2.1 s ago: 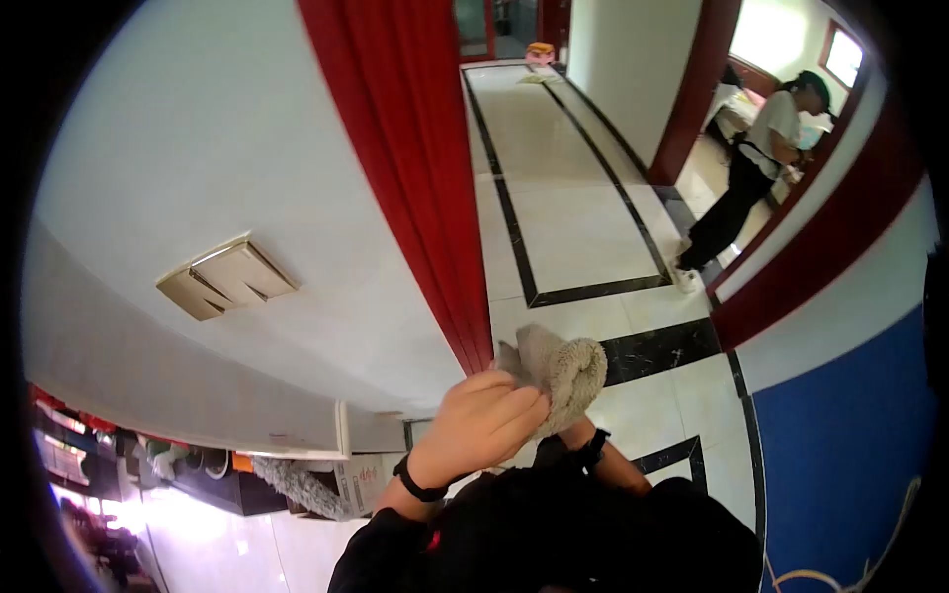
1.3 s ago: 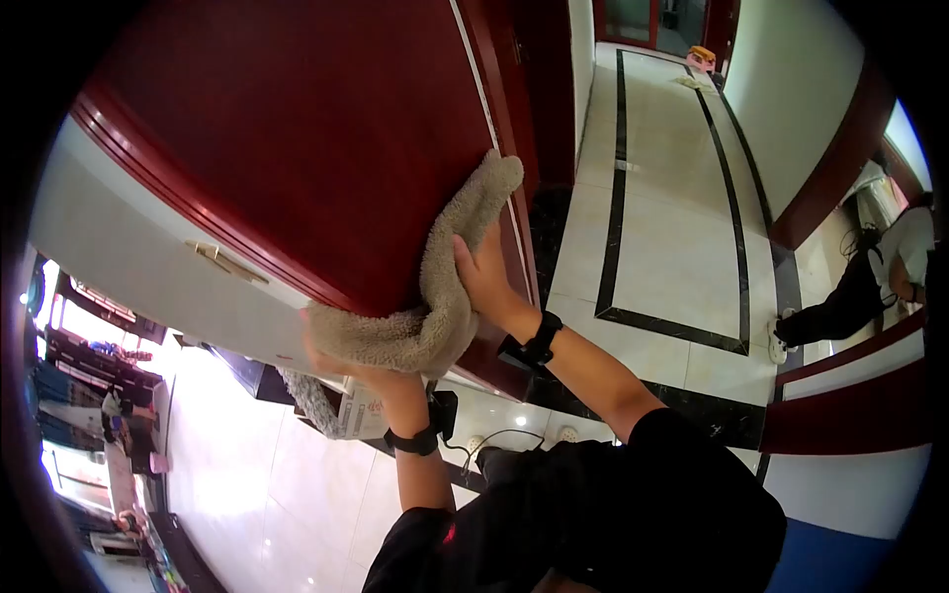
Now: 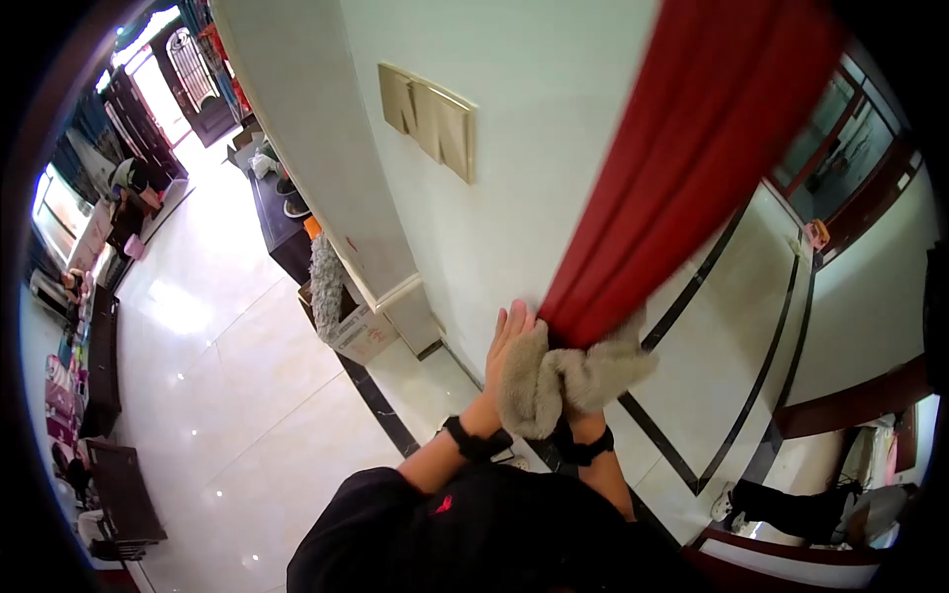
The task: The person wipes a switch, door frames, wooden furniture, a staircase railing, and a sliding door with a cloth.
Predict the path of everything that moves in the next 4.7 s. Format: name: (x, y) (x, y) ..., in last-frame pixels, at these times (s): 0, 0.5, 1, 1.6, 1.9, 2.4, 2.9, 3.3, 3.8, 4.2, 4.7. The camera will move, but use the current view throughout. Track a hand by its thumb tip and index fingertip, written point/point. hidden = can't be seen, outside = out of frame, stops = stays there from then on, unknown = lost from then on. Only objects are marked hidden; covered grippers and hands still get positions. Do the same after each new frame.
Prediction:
beige cleaning cloth: (560, 378) (498, 325) (450, 242) (463, 264) (454, 224) (435, 275) (513, 379) (536, 363) (545, 348) (559, 370) (591, 319)
left hand: (544, 346)/(536, 316) (466, 322)/(464, 289) (435, 308)/(432, 273) (433, 312)/(438, 277) (440, 284)/(440, 253) (410, 305)/(420, 284) (388, 340)/(410, 317) (396, 330)/(404, 300) (503, 391)/(515, 371) (555, 381)/(533, 341) (580, 367)/(575, 350)
right hand: (551, 362)/(550, 351) (489, 309)/(496, 289) (431, 220)/(456, 186) (436, 235)/(463, 208) (426, 198)/(457, 174) (438, 264)/(455, 238) (555, 375)/(570, 351) (664, 376)/(673, 340) (592, 341)/(606, 308) (570, 371)/(585, 332) (635, 304)/(639, 259)

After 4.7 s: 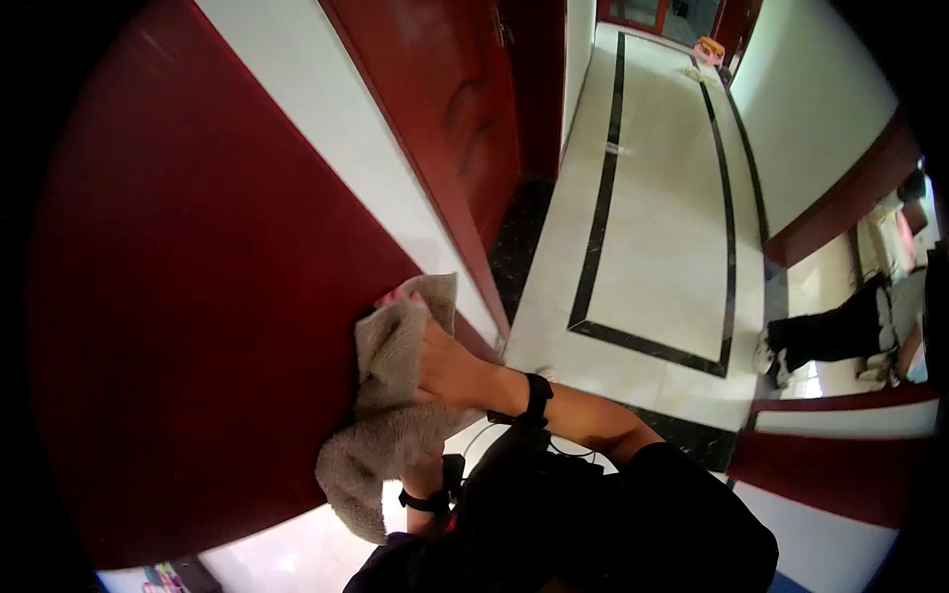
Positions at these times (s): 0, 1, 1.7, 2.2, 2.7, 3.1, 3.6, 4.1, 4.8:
beige cleaning cloth: (385, 408) (509, 216) (604, 99) outside outside outside outside outside (595, 21)
left hand: (433, 431)/(421, 415) (503, 215)/(497, 198) (588, 90)/(587, 82) outside outside outside outside outside (571, 14)/(567, 10)
right hand: (394, 390)/(369, 337) (515, 225)/(504, 217) (611, 96)/(611, 93) outside outside outside outside outside (607, 23)/(601, 16)

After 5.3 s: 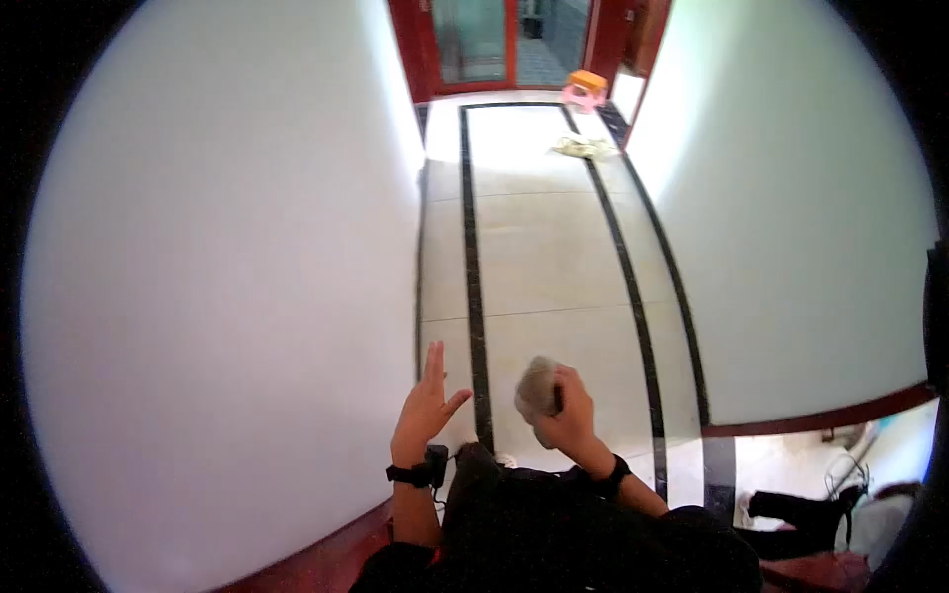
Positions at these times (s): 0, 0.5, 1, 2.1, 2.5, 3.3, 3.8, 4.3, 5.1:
beige cleaning cloth: (537, 390) (570, 267) (616, 163) (587, 63) (603, 64) (616, 49) (639, 25) (664, 12) (648, 49)
left hand: (473, 394)/(436, 347) (563, 292)/(575, 259) (594, 168)/(594, 160) (594, 56)/(594, 56) (604, 52)/(604, 54) (616, 41)/(616, 44) (632, 26)/(636, 25) (658, 20)/(664, 19) (642, 53)/(642, 57)
right hand: (530, 404)/(545, 377) (589, 236)/(595, 210) (637, 148)/(645, 138) (609, 74)/(602, 84) (621, 69)/(615, 75) (628, 60)/(629, 63) (650, 28)/(656, 27) (665, 10)/(669, 4) (652, 45)/(654, 46)

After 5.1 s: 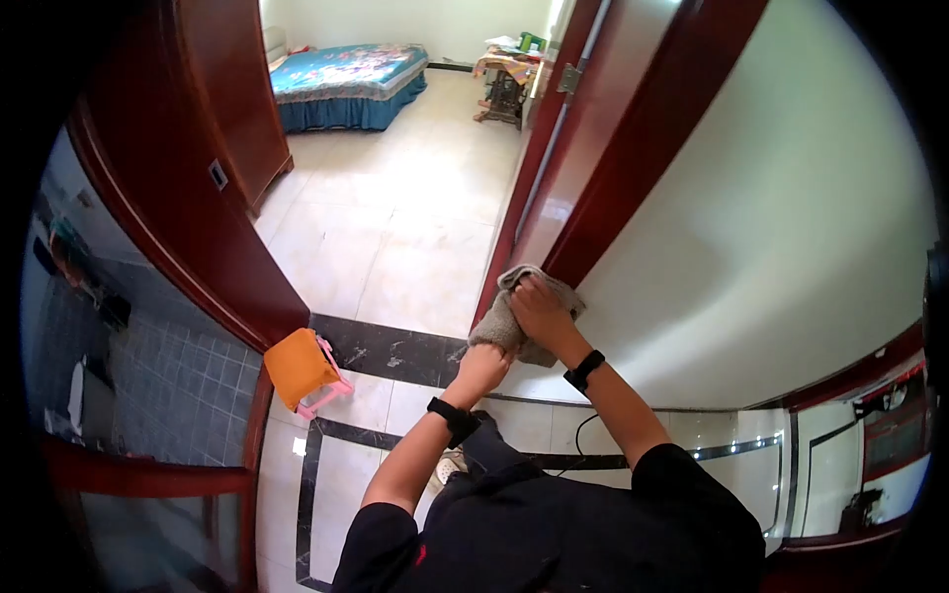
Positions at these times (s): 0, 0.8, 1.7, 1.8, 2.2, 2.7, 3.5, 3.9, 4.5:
beige cleaning cloth: (507, 319) (416, 268) (314, 159) (306, 156) (303, 138) (259, 109) (235, 108) (228, 109) (206, 94)
left hand: (515, 351)/(506, 349) (419, 284)/(418, 278) (306, 190)/(299, 214) (302, 186)/(297, 207) (310, 167)/(316, 167) unknown
right hand: (516, 304)/(514, 293) (440, 248)/(440, 250) (318, 132)/(316, 128) (310, 127)/(309, 124) (303, 107)/(298, 103) (293, 98)/(284, 99) (243, 107)/(239, 108) (238, 102)/(235, 103) (208, 89)/(210, 84)

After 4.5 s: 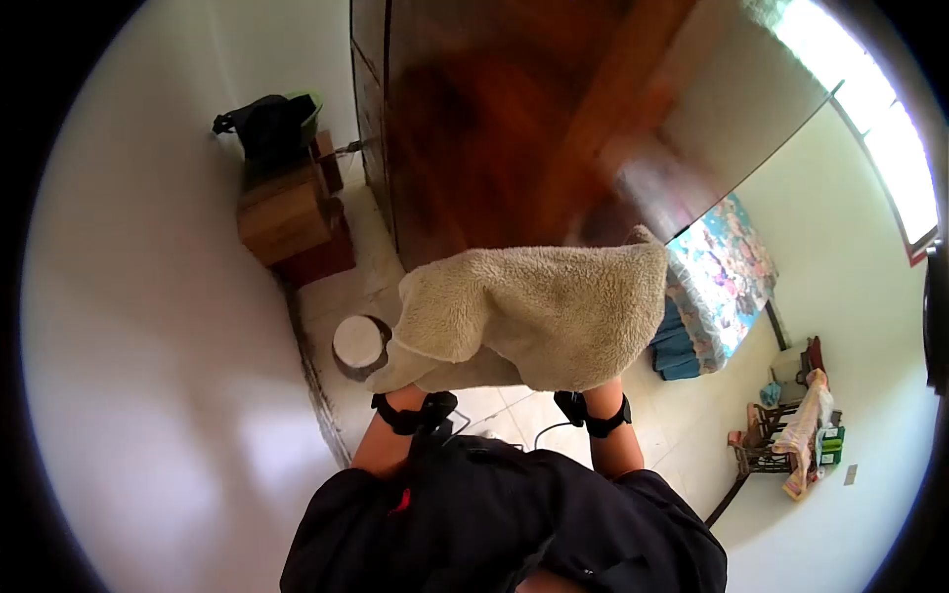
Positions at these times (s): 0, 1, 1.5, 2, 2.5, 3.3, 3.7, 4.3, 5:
beige cleaning cloth: (522, 314) (474, 318) (476, 357) (496, 423) (529, 565) outside outside hidden hidden
right hand: (538, 309)/(561, 262) (455, 322)/(474, 296) (467, 341)/(492, 325) (512, 416)/(522, 411) (523, 591)/(530, 582) outside outside outside unknown

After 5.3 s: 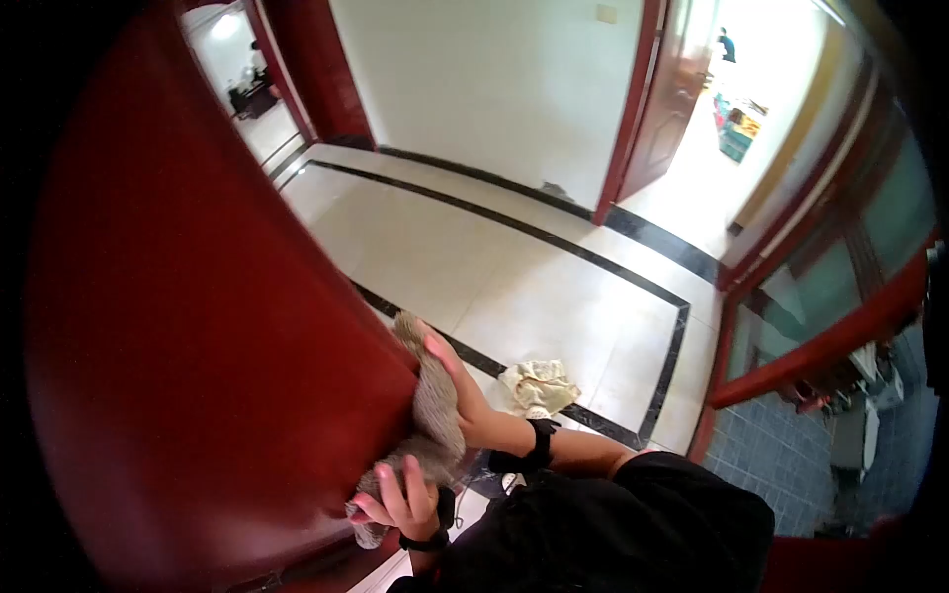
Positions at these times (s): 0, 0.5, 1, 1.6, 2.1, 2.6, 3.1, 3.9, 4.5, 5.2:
beige cleaning cloth: (430, 430) (434, 383) (441, 415) (446, 416) (437, 392) (451, 401) (468, 374) (478, 234) (406, 216) (344, 248)
left hand: (414, 471)/(405, 451) (458, 429)/(429, 433) (462, 480)/(449, 485) (432, 432)/(423, 429) (444, 414)/(414, 420) (460, 412)/(442, 404) (477, 411)/(477, 404) (486, 248)/(461, 228) (413, 226)/(407, 214) (335, 247)/(327, 236)
right hand: (423, 396)/(424, 336) (433, 379)/(392, 336) (435, 398)/(389, 368) (435, 392)/(416, 382) (427, 376)/(410, 364) (432, 391)/(425, 380) (473, 350)/(466, 345) (488, 235)/(479, 228) (421, 209)/(404, 193) (384, 231)/(383, 229)

